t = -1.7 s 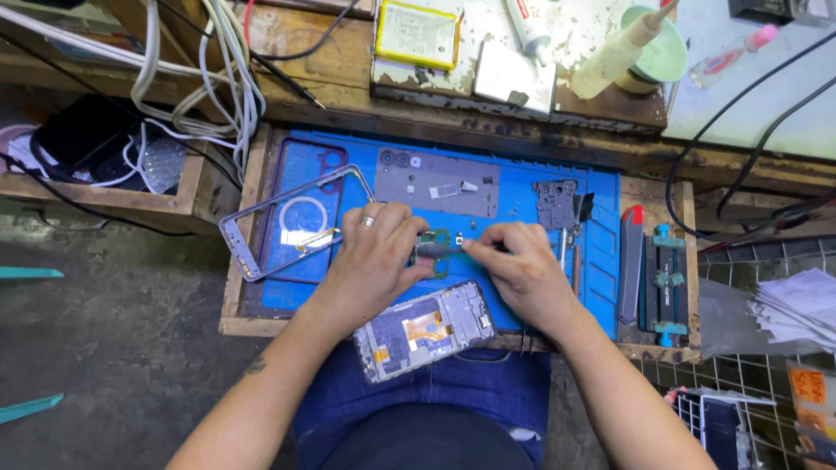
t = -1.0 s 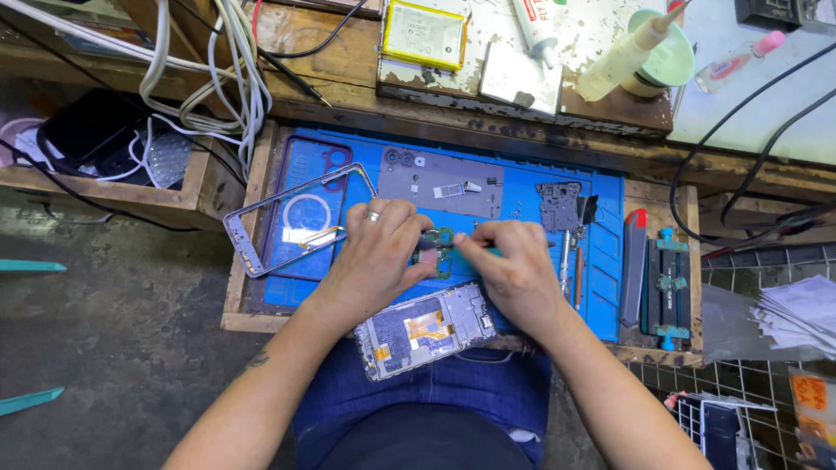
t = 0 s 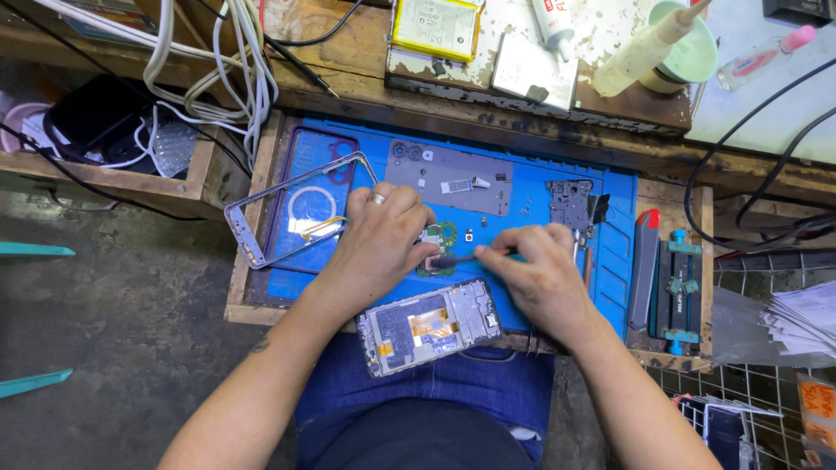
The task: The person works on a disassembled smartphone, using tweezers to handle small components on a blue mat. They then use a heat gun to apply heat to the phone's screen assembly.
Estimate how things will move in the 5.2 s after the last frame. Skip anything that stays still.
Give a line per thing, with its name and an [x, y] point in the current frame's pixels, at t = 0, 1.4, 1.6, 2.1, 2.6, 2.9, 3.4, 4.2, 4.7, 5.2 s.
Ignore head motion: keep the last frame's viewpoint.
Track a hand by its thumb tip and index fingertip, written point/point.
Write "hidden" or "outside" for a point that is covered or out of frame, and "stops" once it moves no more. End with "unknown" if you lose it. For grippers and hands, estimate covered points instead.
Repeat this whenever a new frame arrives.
small cleaning brush: [478, 256] [476, 266] [475, 268] [468, 268] [498, 261] [488, 265] [492, 243] [559, 248] [562, 250] [582, 253]
left hand: [434, 255]/[428, 225] [429, 252]/[418, 227] [428, 254]/[417, 228] [427, 253]/[417, 227] [425, 253]/[416, 228] [426, 252]/[417, 227] [429, 254]/[420, 228] [420, 281]/[416, 275] [422, 268]/[424, 264] [398, 291]/[389, 266]
right hand: [492, 272]/[475, 260] [497, 277]/[478, 263] [496, 277]/[472, 264] [493, 280]/[471, 266] [512, 273]/[491, 258] [506, 273]/[487, 260] [511, 260]/[491, 241] [565, 262]/[563, 240] [566, 264]/[566, 243] [587, 266]/[592, 247]

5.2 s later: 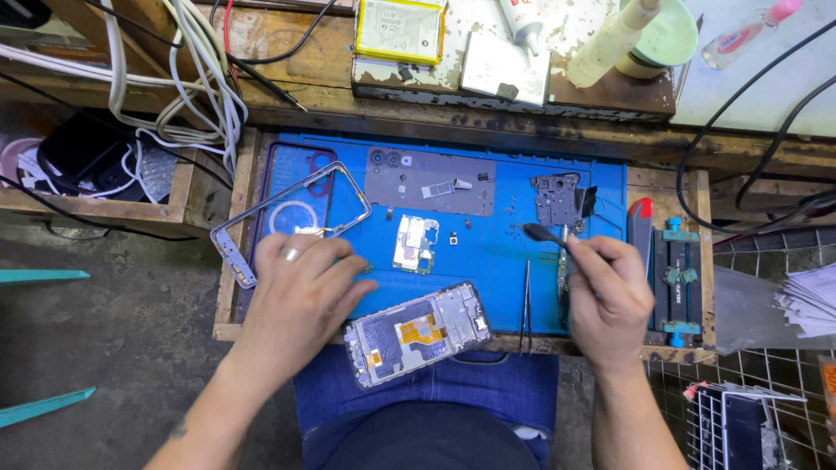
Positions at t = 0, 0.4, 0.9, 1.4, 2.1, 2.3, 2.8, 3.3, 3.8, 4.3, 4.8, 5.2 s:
small cleaning brush: [564, 244] [597, 272] [599, 277] [612, 292] [662, 322] [589, 313] [404, 270] [408, 200] [385, 174] [493, 234] [447, 238] [441, 218]
green phone motherboard: [415, 244] [415, 244] [415, 244] [415, 244] [415, 244] [415, 244] [404, 242] [403, 189] [380, 166] [391, 171] stops
phone screen assembly: [417, 334] [413, 332] [333, 251] [371, 248] [387, 251] [330, 254] [155, 291] [187, 289] [229, 290] [305, 292] [317, 308] [317, 309]
left hand: [376, 296]/[364, 272] [411, 384]/[392, 320] [341, 303]/[290, 268] [344, 282]/[352, 245] [340, 285]/[396, 240] [302, 315]/[345, 234] [160, 394]/[205, 257] [177, 386]/[217, 261] [219, 379]/[250, 266] [341, 363]/[310, 243] [350, 373]/[316, 264] [348, 375]/[316, 266]
right hand: [571, 256]/[573, 238] [598, 281]/[600, 262] [600, 291]/[607, 271] [616, 312]/[619, 287] [657, 335]/[669, 313] [579, 319]/[585, 284] [407, 280]/[408, 235] [407, 220]/[410, 179] [388, 195]/[394, 164] [485, 240]/[477, 221] [449, 247]/[449, 229] [442, 229]/[444, 210]

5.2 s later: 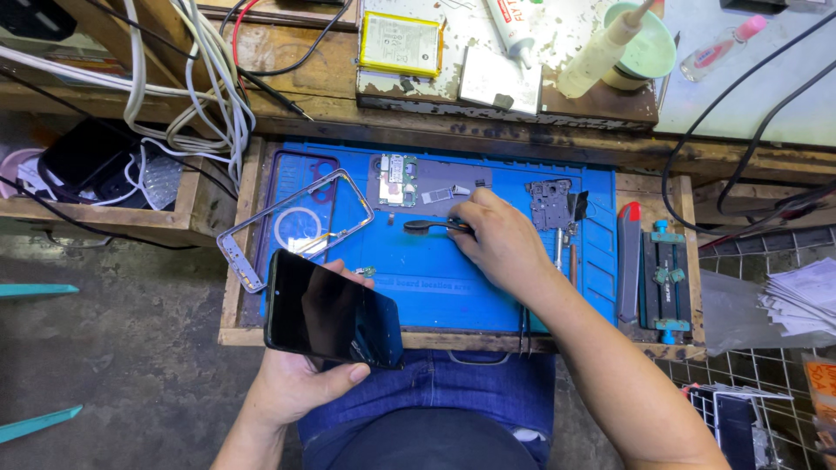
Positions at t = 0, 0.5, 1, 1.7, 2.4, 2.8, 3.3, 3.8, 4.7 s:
small cleaning brush: [452, 225] [475, 228] [464, 221] [412, 224] [523, 304] [528, 319] [605, 334] [604, 336] [595, 316]
phone screen assembly: [333, 309] [331, 308] [321, 305] [300, 314] [394, 312] [442, 305] [437, 285] [466, 284] [447, 294]
metal tweezers: [525, 326] [525, 326] [525, 326] [525, 326] [540, 290] [557, 299] [634, 303] stops
left hand: [367, 371]/[336, 266] [365, 367]/[331, 264] [355, 366]/[321, 264] [339, 369]/[303, 270] [423, 350]/[402, 261] [461, 349]/[442, 254] [442, 275]/[471, 279] [470, 301]/[488, 240] [437, 332]/[420, 241]
right hand: [453, 234]/[455, 217] [470, 235]/[471, 222] [456, 234]/[454, 218] [423, 233]/[427, 225] [518, 307]/[525, 286] [536, 317]/[547, 289] [604, 330]/[618, 297] [608, 333]/[622, 298] [610, 316]/[628, 293]

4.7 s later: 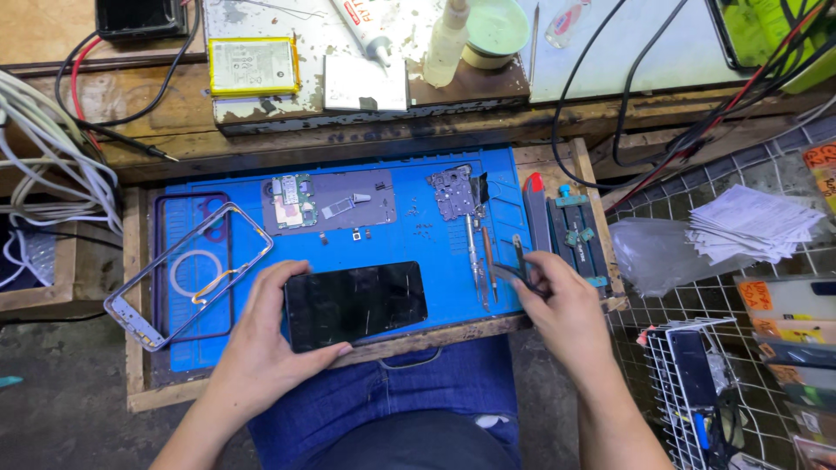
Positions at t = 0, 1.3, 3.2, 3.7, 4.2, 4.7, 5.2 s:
small cleaning brush: [525, 285] [523, 234] [520, 240] stops
phone screen assembly: [355, 305] [388, 287] hidden [391, 294] stops
black heat gun: hidden hidden outside outside [759, 33] [561, 370] [426, 374]
metal tweezers: [522, 265] [497, 263] stops
left hand: [344, 347]/[302, 262] [359, 334]/[322, 252] unknown
right hand: [517, 284]/[529, 258] [522, 254]/[533, 227] outside outside outside/[834, 112] [533, 383]/[618, 323] [384, 394]/[444, 314]

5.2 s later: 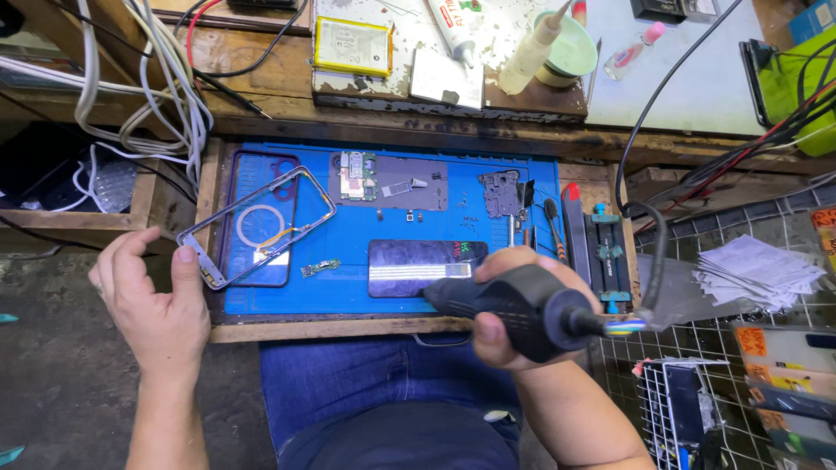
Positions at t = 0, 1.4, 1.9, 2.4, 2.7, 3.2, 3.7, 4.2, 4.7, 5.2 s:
black heat gun: [522, 307] [748, 363] [746, 345] [638, 286] [624, 261] [582, 314] [539, 315] [559, 310] [600, 310] [531, 303]
left hand: [188, 250]/[158, 240] outside unknown
right hand: [480, 321]/[546, 257] [762, 381]/[815, 332] [756, 356]/[795, 309] [604, 287]/[684, 252] [597, 256]/[678, 228] [552, 322]/[626, 274] [502, 328]/[573, 275] [528, 319]/[597, 267] [571, 310]/[646, 270] [493, 312]/[562, 255]

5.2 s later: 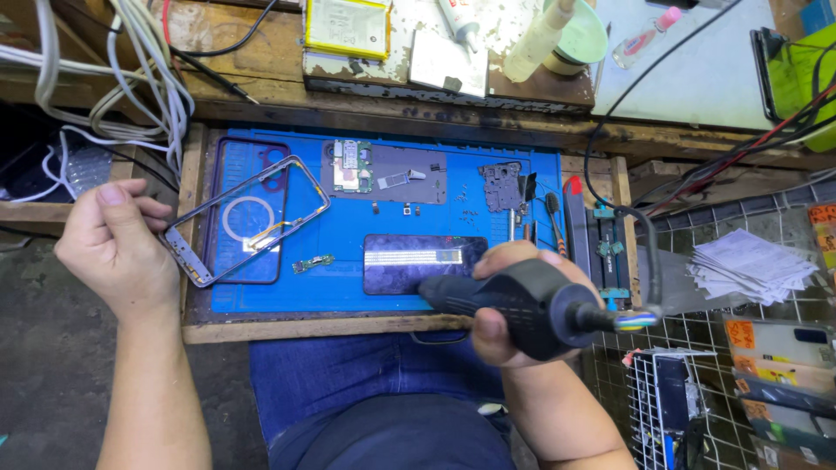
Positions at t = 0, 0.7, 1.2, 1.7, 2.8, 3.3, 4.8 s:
black heat gun: [525, 305] [455, 311] [442, 296] [444, 282] [434, 208] [433, 197] [569, 209]
right hand: [485, 314]/[558, 257] [417, 327]/[474, 250] [401, 314]/[459, 237] [404, 295]/[466, 225] [385, 215]/[462, 167] [384, 206]/[454, 163] [533, 205]/[613, 176]

